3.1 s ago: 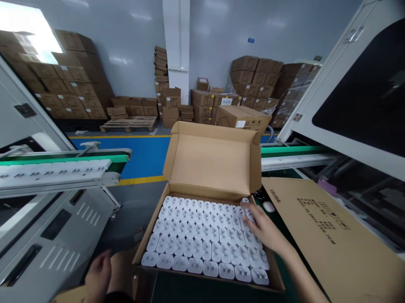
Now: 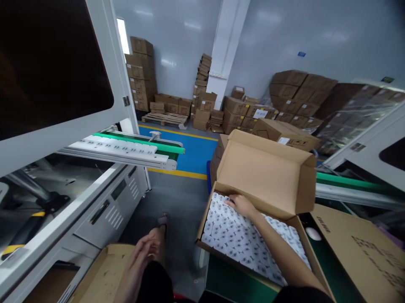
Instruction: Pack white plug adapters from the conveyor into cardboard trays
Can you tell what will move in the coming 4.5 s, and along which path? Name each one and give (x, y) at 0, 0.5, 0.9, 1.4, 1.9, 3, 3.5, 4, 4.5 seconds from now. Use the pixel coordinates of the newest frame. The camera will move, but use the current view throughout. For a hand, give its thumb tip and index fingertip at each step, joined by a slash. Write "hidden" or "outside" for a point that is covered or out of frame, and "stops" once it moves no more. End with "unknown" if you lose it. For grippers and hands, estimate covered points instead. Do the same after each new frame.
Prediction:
white plug adapter: hidden (219, 194) (188, 205) (157, 151) (152, 159) (152, 159) hidden hidden hidden
white plug adapter: hidden (221, 207) (187, 219) (152, 235) (131, 204) (126, 203) (153, 153) (159, 158) (159, 158)
left hand: (151, 243)/(154, 236) (211, 198)/(216, 195) (190, 202)/(195, 205) (145, 225)/(160, 230) (123, 189)/(139, 195) (125, 192)/(121, 184) (103, 229)/(111, 224) unknown
right hand: (226, 201)/(230, 204) (224, 196)/(223, 195) (190, 214)/(180, 200) (158, 153)/(158, 148) (127, 205)/(118, 193) (126, 207)/(118, 199) (156, 152)/(154, 153) (164, 150)/(163, 143) (215, 199)/(213, 195)

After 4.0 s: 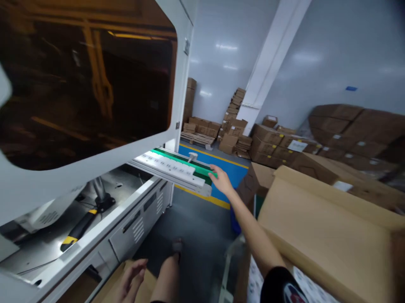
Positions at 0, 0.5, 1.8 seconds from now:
right hand: (210, 173)/(208, 166) (261, 246)/(256, 238) (200, 173)/(199, 169)

